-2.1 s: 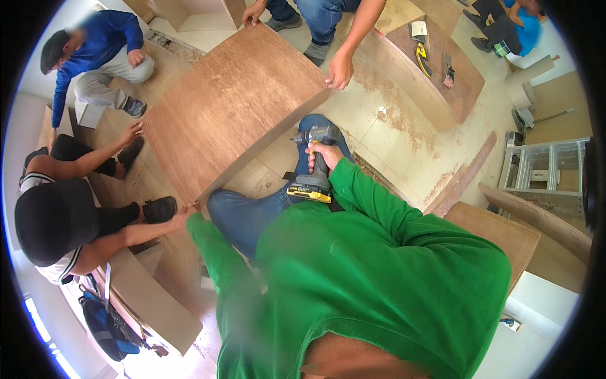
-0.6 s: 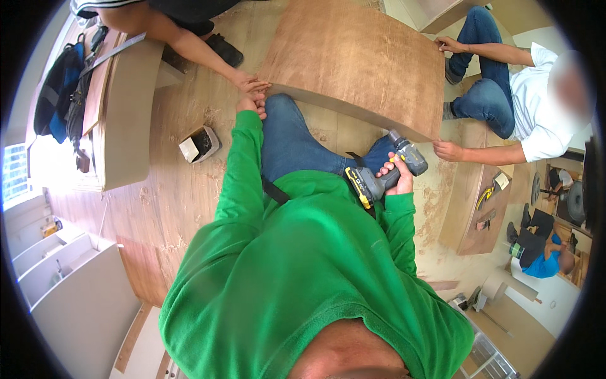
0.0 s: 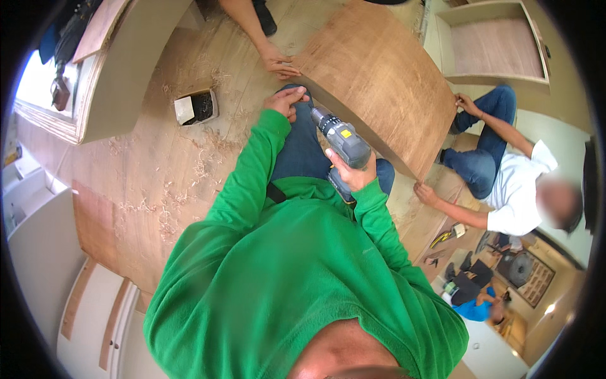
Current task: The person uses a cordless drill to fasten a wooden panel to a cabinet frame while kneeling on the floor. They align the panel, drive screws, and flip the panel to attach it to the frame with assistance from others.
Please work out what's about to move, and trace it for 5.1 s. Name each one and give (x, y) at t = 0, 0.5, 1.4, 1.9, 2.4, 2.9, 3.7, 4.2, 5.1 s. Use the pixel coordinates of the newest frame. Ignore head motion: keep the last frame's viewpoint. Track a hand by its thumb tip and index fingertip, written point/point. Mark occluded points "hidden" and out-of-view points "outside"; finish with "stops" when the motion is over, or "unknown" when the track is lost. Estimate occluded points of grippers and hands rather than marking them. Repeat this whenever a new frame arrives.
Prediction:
grey and yellow cordless drill: (347, 154) (345, 125) (343, 112) (353, 98) (352, 98) (355, 98) (359, 90) (354, 86) (351, 79)
small black screw: (312, 100) (306, 90) (304, 84) (315, 83) (314, 82) (312, 80) (313, 80) (312, 79) (305, 73)
left hand: (301, 89)/(304, 92) (295, 82)/(302, 87) (298, 78)/(308, 83) (307, 78)/(317, 78) (309, 81)/(320, 79) (308, 80)/(319, 79) (309, 79)/(314, 80) (311, 79)/(315, 79) (314, 86)/(311, 86)
right hand: (330, 153)/(335, 145) (330, 133)/(334, 128) (331, 122)/(333, 114) (343, 107)/(346, 100) (342, 108)/(345, 100) (345, 110)/(347, 100) (346, 104)/(350, 100) (346, 99)/(346, 91) (347, 95)/(345, 81)

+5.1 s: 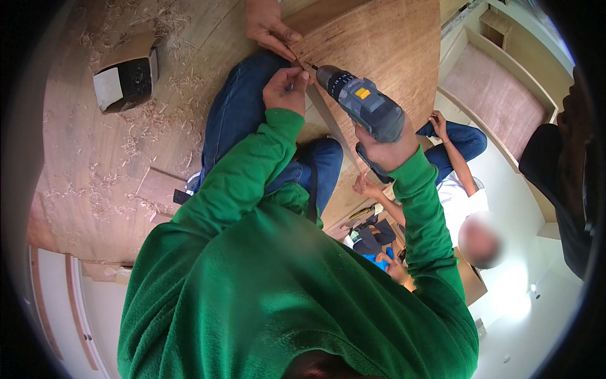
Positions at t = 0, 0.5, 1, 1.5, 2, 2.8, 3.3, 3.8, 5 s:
grey and yellow cordless drill: (367, 112) (357, 112) (354, 110) (348, 106) (349, 158) (333, 221) (325, 213) (333, 207) (340, 207)
left hand: (306, 73)/(302, 69) (306, 73)/(303, 75) (306, 76)/(303, 79) (302, 76)/(302, 77) (294, 67)/(285, 68) (331, 134)/(327, 129) (348, 177)/(344, 171) (348, 169)/(344, 166) (358, 166)/(353, 167)
right hand: (354, 131)/(358, 107) (356, 134)/(358, 100) (355, 132)/(357, 101) (352, 129)/(356, 98) (339, 167)/(340, 156) (336, 216)/(336, 213) (326, 212)/(324, 208) (333, 206)/(330, 202) (338, 209)/(338, 203)

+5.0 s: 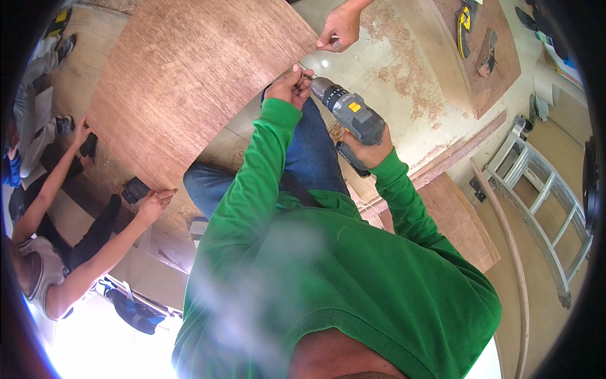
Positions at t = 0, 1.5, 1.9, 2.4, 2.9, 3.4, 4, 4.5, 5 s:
grey and yellow cordless drill: (354, 120) (344, 76) (345, 72) (352, 76) (348, 68) (342, 67) (365, 83) (366, 88) (313, 52)
small black screw: (306, 76) (310, 65) (307, 64) (310, 63) (295, 60) (291, 59) (301, 61) (301, 61) hidden
left hand: (296, 65)/(301, 70) (300, 68)/(311, 65) (298, 65)/(312, 67) (304, 62)/(316, 61) (293, 67)/(305, 72) (288, 70)/(298, 74) (297, 75)/(294, 76) (300, 78)/(294, 77) (287, 74)/(295, 79)
right hand: (341, 136)/(348, 119) (344, 98)/(344, 85) (345, 99)/(343, 76) (350, 104)/(350, 79) (347, 94)/(347, 73) (344, 87)/(336, 66) (339, 90)/(343, 66) (330, 82)/(337, 62) (348, 70)/(333, 48)

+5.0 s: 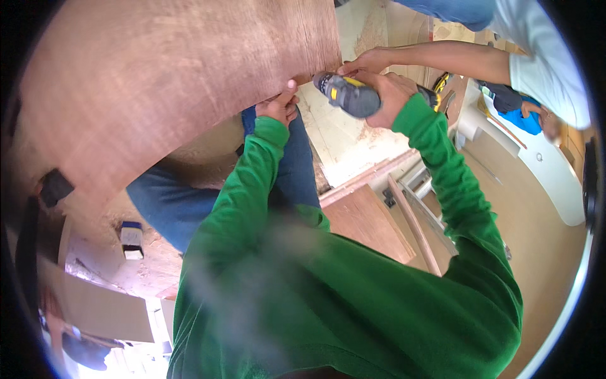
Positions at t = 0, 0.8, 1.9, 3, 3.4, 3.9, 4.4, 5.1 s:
grey and yellow cordless drill: (365, 96) (332, 132) (331, 122) stops
plywood panel on cabinet frame: (166, 76) (157, 28) (157, 32) (149, 13) (120, 21) (107, 34) (103, 63) (96, 67)
left hand: (291, 84)/(293, 91) (139, 128)/(148, 135) (123, 144)/(135, 145) (85, 130)/(96, 129) (36, 128)/(48, 131) (87, 138)/(94, 134) (71, 159)/(72, 154) outside
right hand: (368, 113)/(359, 86) (323, 135)/(330, 128) (332, 38)/(345, 27) (287, 49)/(301, 44) (219, 92)/(230, 85) outside (248, 19)/(262, 3) (265, 2)/(231, 6)

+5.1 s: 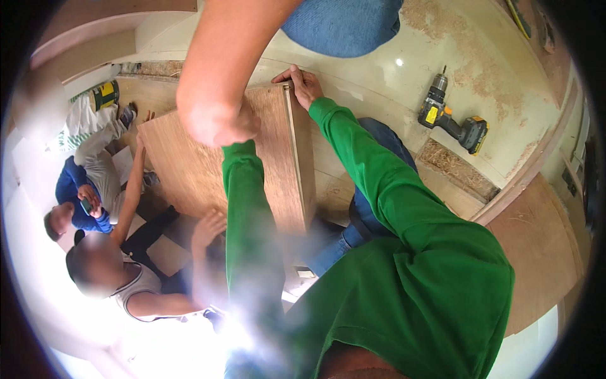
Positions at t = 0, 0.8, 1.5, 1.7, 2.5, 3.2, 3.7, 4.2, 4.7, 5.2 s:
plywood panel on cabinet frame: (223, 166) (201, 166) (224, 174) (217, 156) (212, 156) (208, 157) (207, 157) (206, 157) (207, 156) (199, 161)
left hand: (240, 104)/(233, 101) (257, 85)/(251, 84) (249, 87)/(248, 85) (254, 90)/(249, 88) (246, 87)/(246, 93) stops
right hand: (290, 65)/(278, 83) (306, 73)/(293, 82) (291, 70)/(271, 86) (275, 83)/(271, 85) (271, 89)/(273, 85) (274, 97)/(277, 81) (276, 94)/(277, 81) (283, 88)/(279, 82) (287, 84)/(279, 80) (288, 82)/(279, 79)

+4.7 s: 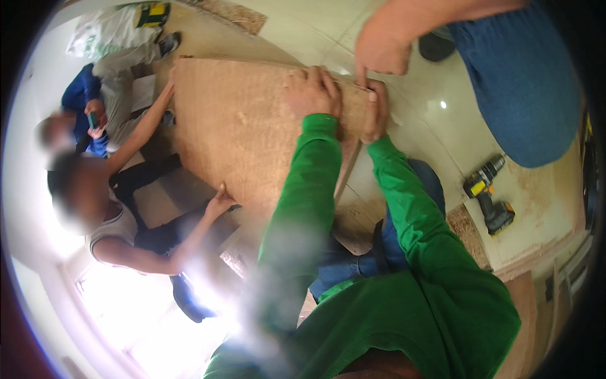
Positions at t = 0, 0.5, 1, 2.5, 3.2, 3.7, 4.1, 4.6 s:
grey and yellow cordless drill: (486, 194) (486, 194) (486, 194) (486, 194) (486, 194) (488, 184) (471, 239) (348, 300)
plywood panel on cabinet frame: (251, 128) (240, 128) (240, 129) (241, 128) (248, 138) (281, 163) stops
left hand: (323, 69)/(319, 76) (325, 69)/(321, 75) (326, 69)/(321, 74) (327, 73)/(320, 74) (305, 85)/(304, 82) (302, 251)/(303, 247) (303, 250)/(307, 247) (308, 242)/(311, 239)
right hand: (373, 95)/(362, 84) (376, 93)/(363, 83) (376, 93)/(363, 84) (377, 91)/(363, 83) (423, 120)/(422, 107) (477, 180)/(494, 167) (469, 206)/(473, 204) (352, 265)/(363, 253)

